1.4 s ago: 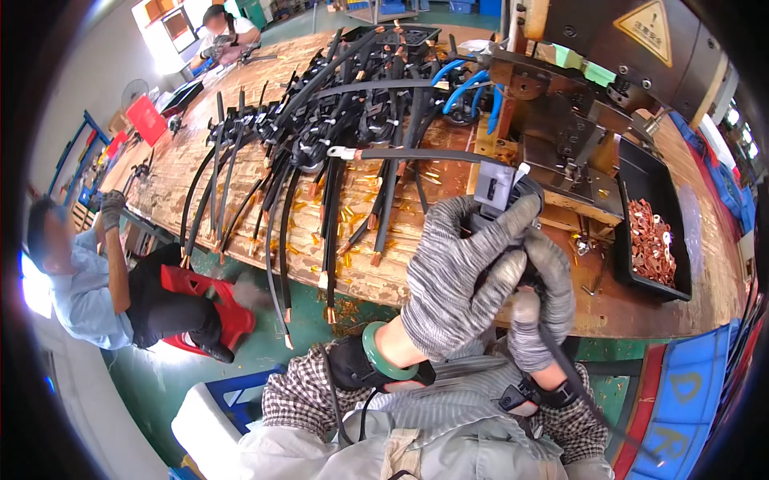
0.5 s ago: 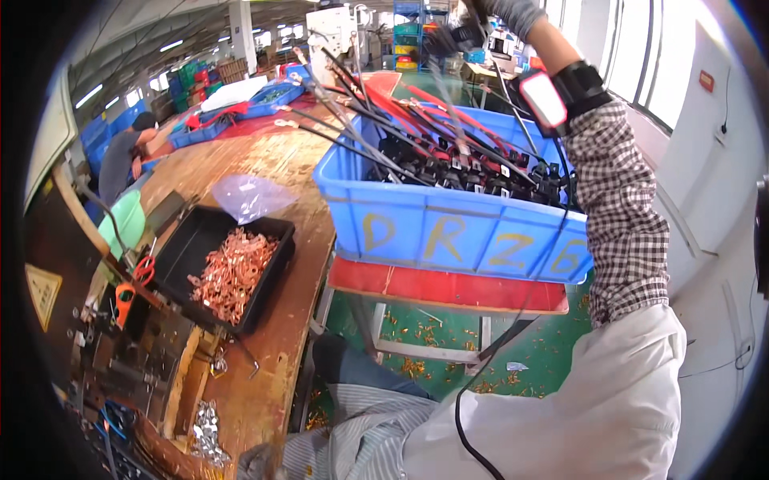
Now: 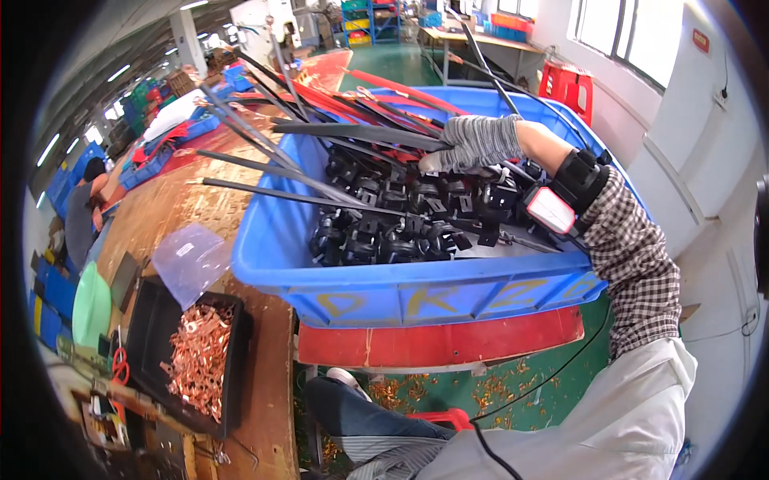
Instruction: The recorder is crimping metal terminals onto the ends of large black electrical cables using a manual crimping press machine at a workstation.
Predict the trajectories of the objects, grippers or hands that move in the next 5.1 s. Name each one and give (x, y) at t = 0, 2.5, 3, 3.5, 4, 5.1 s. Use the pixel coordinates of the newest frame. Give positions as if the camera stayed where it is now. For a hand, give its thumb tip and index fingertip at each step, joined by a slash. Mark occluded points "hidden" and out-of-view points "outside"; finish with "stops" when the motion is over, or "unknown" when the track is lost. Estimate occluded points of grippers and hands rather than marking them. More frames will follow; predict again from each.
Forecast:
right hand: (421, 170)/(464, 170) outside outside outside outside outside

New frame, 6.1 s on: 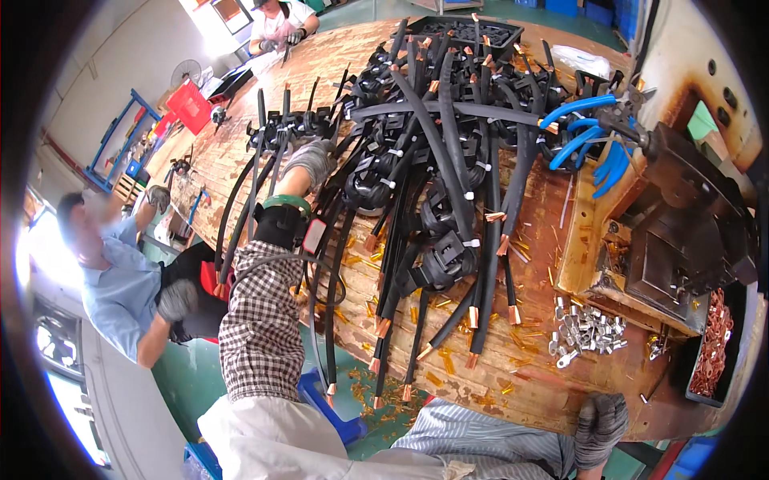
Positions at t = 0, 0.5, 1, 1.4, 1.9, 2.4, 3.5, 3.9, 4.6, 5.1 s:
thick gray-sleeved cable assembly with round metal module: (421, 108) (400, 105) (373, 81) (260, 25) (67, 201) outside (507, 372) (554, 405) (590, 423) (565, 397)
left hand: (333, 165)/(332, 150) (349, 118)/(363, 96) (330, 87)/(331, 74) (248, 33)/(254, 14) (91, 107)/(92, 89) (406, 409)/(440, 379) (563, 419)/(559, 380) (572, 407)/(570, 376) (581, 341)/(589, 321) (611, 344)/(619, 327)
right hand: (588, 406)/(593, 403) (591, 406)/(596, 404) (585, 407)/(594, 403) (575, 406)/(587, 399) (570, 412)/(580, 402) outside/(580, 467) (565, 411)/(573, 394) (595, 423)/(596, 407) (692, 344)/(695, 339) (696, 353)/(706, 339)

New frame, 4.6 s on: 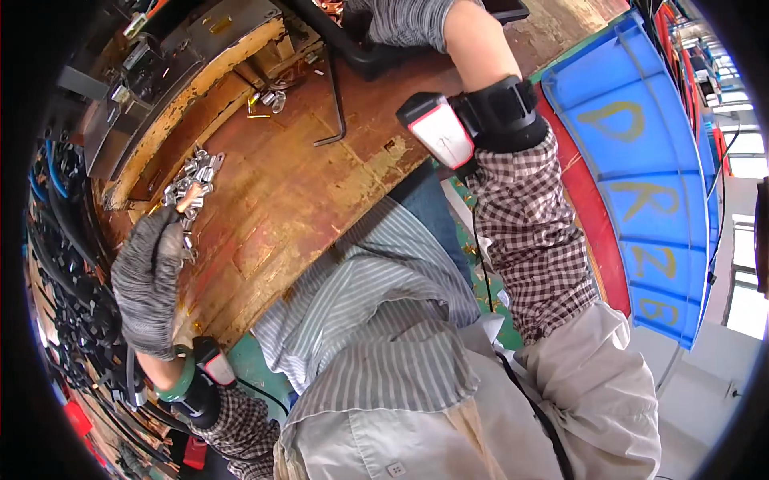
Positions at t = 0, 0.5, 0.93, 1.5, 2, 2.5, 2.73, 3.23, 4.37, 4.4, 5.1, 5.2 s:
thick gray-sleeved cable assembly with round metal module: (132, 366) (127, 360) (127, 356) (124, 353) (122, 348) (123, 344) (122, 345) (122, 343) (124, 375) (124, 376) (75, 258) (79, 242)
copper ring terminal: hidden hidden hidden hidden (234, 184) (202, 220) (199, 218) (173, 180) (149, 201) (153, 193) (76, 158) (85, 143)
left hand: (171, 238)/(165, 213) (179, 204)/(177, 177) (177, 210)/(174, 181) (179, 203)/(171, 177) (177, 204)/(163, 185) (180, 205)/(166, 183) (177, 204)/(164, 186) (177, 202)/(163, 180) (175, 217)/(157, 188) (173, 227)/(155, 200) (82, 257)/(80, 283) (88, 235)/(86, 261)
right hand: (364, 25)/(368, 18) (381, 23)/(380, 1) (384, 27)/(382, 14) (266, 228)/(266, 205) (230, 167)/(231, 161) (232, 169)/(234, 151) (232, 221)/(228, 181) (215, 174)/(216, 158) (179, 175)/(175, 169) (180, 180)/(175, 175) (129, 133)/(120, 121) (137, 113)/(131, 102)

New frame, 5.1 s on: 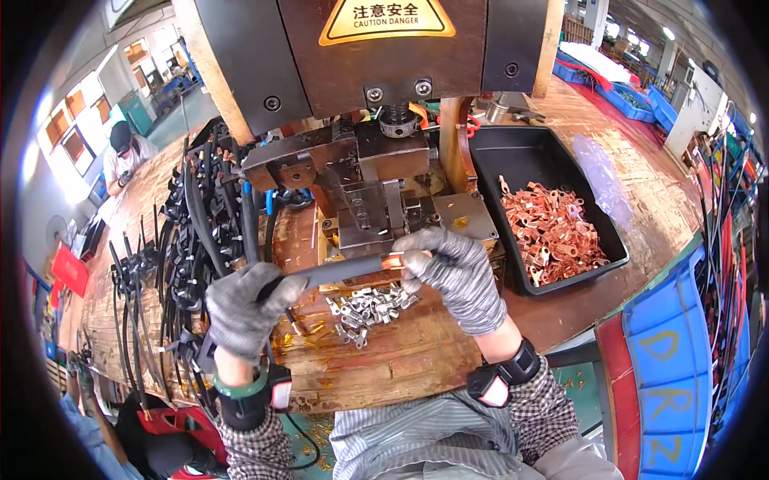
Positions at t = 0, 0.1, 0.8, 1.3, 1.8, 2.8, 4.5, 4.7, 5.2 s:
thick gray-sleeved cable assembly with round metal module: (300, 280) (306, 272) (312, 248) (316, 240) (317, 239) (303, 242) (263, 372) (245, 389) (121, 419)
copper ring terminal: (395, 260) (397, 253) (401, 227) (406, 216) (404, 218) (382, 221) (414, 322) (406, 334) hidden
left hand: (298, 281)/(271, 287) (311, 273)/(283, 278) (301, 255)/(278, 254) (296, 250)/(277, 247) (300, 246)/(281, 240) (297, 246)/(279, 243) (263, 373)/(248, 349) (239, 386)/(227, 370) (59, 355)/(79, 367)
right hand: (408, 261)/(400, 245) (414, 252)/(408, 237) (416, 211)/(407, 209) (408, 207)/(403, 203) (405, 208)/(401, 205) (461, 175)/(455, 177) (423, 315)/(422, 307) (419, 322)/(418, 313) (380, 349)/(370, 317)

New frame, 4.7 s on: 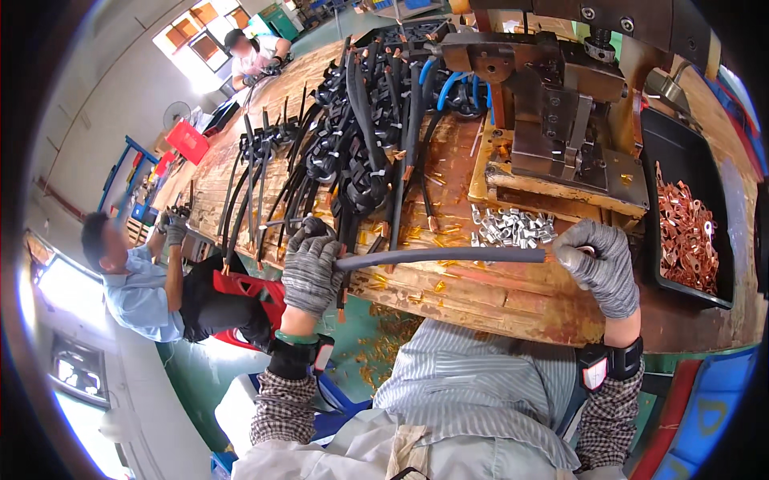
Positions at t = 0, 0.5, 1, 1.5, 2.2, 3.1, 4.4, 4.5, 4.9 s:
thick gray-sleeved cable assembly with round metal module: (354, 262) (199, 249) (277, 357) (386, 240) (399, 236) (408, 212) (416, 235) stops
left hand: (343, 264)/(338, 243) (155, 173)/(175, 190) (171, 310)/(196, 326) (330, 177)/(356, 189) (518, 283)/(501, 254) (522, 248)/(529, 229) (523, 266)/(540, 257) (530, 263)/(532, 257) (529, 264)/(541, 252)
right hand: (561, 255)/(562, 247) (525, 259)/(522, 228) (358, 383)/(348, 314) (491, 290)/(496, 272) (461, 281)/(461, 274) (519, 257)/(529, 259) (565, 264)/(568, 249) (567, 271)/(568, 256) (563, 284)/(566, 275)

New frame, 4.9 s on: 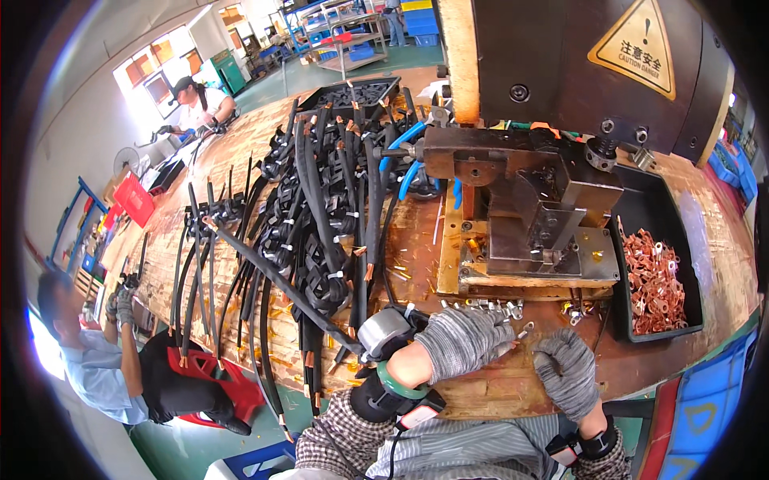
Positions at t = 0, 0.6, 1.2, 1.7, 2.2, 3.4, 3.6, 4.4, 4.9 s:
silver cable lug: hidden (536, 341) (530, 340) (524, 339) (517, 336) (517, 340) stops
left hand: (505, 349)/(514, 335) (496, 340)/(497, 326) (498, 341)/(500, 326) (498, 340)/(503, 327) (497, 343)/(500, 329) (501, 344)/(506, 329) stops
right hand: (539, 359)/(540, 350) (544, 332)/(544, 322) (543, 355)/(543, 345) (537, 344)/(538, 331) (531, 339)/(532, 326) (531, 348)/(533, 334) (531, 348)/(533, 336) (532, 359)/(528, 337) (529, 356)/(526, 337)

